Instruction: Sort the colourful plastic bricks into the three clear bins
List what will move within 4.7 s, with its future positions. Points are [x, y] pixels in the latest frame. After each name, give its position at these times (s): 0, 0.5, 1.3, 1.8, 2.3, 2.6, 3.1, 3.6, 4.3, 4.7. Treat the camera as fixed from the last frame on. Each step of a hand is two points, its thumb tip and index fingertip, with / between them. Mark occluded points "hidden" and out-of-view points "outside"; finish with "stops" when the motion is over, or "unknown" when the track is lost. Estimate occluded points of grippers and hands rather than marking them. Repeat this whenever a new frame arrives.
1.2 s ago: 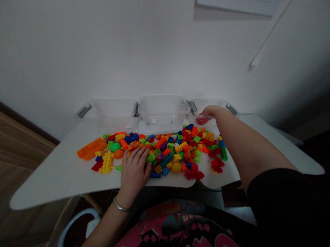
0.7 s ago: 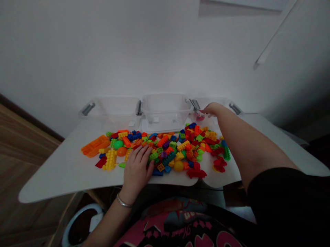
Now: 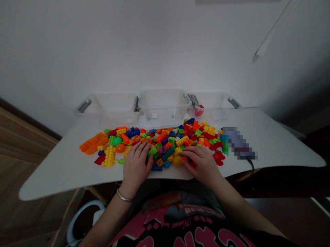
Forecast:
red plastic animal figure: [219, 158] [217, 158] [218, 148] [214, 147] [185, 144] [136, 104] [123, 108] [127, 123] stops
left hand: [151, 155]/[151, 143] [150, 155]/[150, 143] [151, 156]/[150, 141] [157, 151]/[157, 137] [183, 146]/[186, 138] [133, 112]/[130, 105] [123, 108]/[121, 107] [121, 106]/[123, 107] [135, 133]/[135, 130] [136, 135]/[136, 129]
right hand: [184, 159]/[180, 154] [208, 159]/[210, 152] [214, 146]/[218, 140] [216, 142]/[214, 139] [188, 142]/[189, 137] [200, 145]/[199, 137] [204, 147]/[203, 142] stops

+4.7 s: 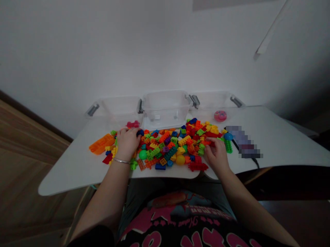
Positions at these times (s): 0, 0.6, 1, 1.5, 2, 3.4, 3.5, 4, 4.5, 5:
dark blue plastic figure: [140, 133] [140, 133] [137, 128] [128, 115] [126, 107] [136, 121] stops
left hand: [140, 135]/[140, 130] [141, 135]/[142, 130] [139, 131]/[138, 126] [126, 116]/[120, 115] [129, 108]/[126, 100] [133, 111]/[136, 108] [130, 114]/[133, 108] [160, 157]/[161, 145] [168, 164]/[172, 152] [168, 164]/[173, 156]
right hand: [207, 146]/[206, 141] [207, 146]/[206, 140] [207, 146]/[207, 140] [207, 146]/[207, 140] [206, 146]/[206, 140] [206, 146]/[205, 140] [206, 146]/[206, 140] [206, 146]/[205, 140] [190, 157]/[186, 152] [177, 164]/[175, 159]

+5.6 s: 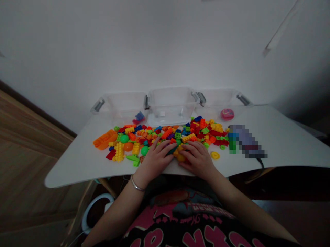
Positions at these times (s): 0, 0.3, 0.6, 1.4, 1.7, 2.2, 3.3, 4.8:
small light blue piece: [174, 159] [174, 159] [174, 159] [181, 158] [182, 159] [186, 156] [196, 141] [206, 118]
left hand: [172, 159]/[171, 159] [171, 157]/[171, 160] [172, 154]/[173, 156] [175, 156]/[177, 156] [175, 157]/[179, 156] [181, 160]/[182, 149] [183, 161]/[184, 146] [183, 160]/[184, 146]
right hand: [179, 161]/[180, 153] [179, 161]/[180, 152] [178, 160]/[178, 152] [179, 160]/[177, 150] [179, 158]/[177, 151] [184, 155]/[184, 150] [193, 143]/[195, 137] [205, 121]/[203, 115]

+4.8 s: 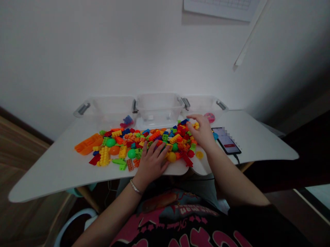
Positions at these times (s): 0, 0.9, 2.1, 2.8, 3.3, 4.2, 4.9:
yellow plastic egg: [172, 157] [171, 157] [178, 145] [210, 98] [196, 121] stops
red ridged plastic figure: [186, 158] [186, 158] [186, 158] [186, 158] [186, 158] [183, 157] [180, 143]
left hand: [169, 161]/[170, 147] [168, 161]/[169, 147] [169, 160]/[169, 146] [166, 159]/[168, 147] [166, 159]/[168, 147] [167, 159]/[169, 147] [163, 156]/[165, 144]
right hand: [188, 123]/[186, 118] [171, 161]/[170, 153] [177, 150]/[179, 140] [207, 99]/[211, 95] [200, 107]/[201, 109] [178, 158]/[181, 150] [178, 144]/[184, 138]

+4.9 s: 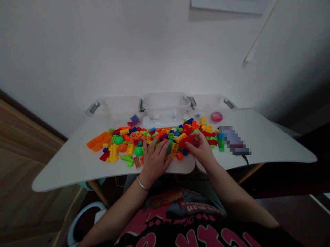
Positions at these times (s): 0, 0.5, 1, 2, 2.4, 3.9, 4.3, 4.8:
red ridged plastic figure: [186, 141] [176, 146] [116, 99] [114, 116] [113, 122] stops
blue plastic egg: [221, 137] [221, 137] [221, 137] [221, 137] [221, 137] [221, 135] [219, 135] [230, 118]
left hand: [170, 154]/[171, 142] [173, 150]/[172, 146] [117, 105]/[113, 102] [120, 108]/[119, 107] [156, 150]/[154, 138] [169, 157]/[166, 142] stops
right hand: [185, 142]/[190, 137] [176, 149]/[180, 142] [181, 154]/[179, 146] [181, 153]/[178, 146] [180, 154]/[177, 146] [220, 136]/[222, 130] [217, 135]/[219, 130] [227, 117]/[236, 113]

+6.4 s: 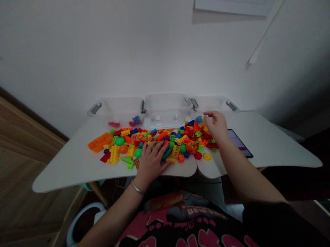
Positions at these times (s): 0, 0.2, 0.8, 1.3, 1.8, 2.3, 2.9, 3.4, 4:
green plastic egg: [183, 148] [183, 148] [183, 148] [183, 148] [183, 148] [184, 147] [188, 141] [189, 140] [212, 105]
left hand: [170, 161]/[167, 145] [170, 161]/[167, 145] [169, 160]/[167, 144] [170, 160]/[167, 144] [170, 160]/[167, 144] [169, 160]/[168, 144] [178, 163]/[180, 151] [184, 157]/[181, 151] [163, 158]/[163, 146]
right hand: [205, 118]/[203, 115] [190, 145]/[187, 141] [183, 152]/[183, 143] [182, 152]/[183, 144] [182, 152]/[183, 144] [183, 151]/[184, 143] [186, 144]/[189, 138] [185, 143]/[190, 136] [210, 108]/[215, 102]

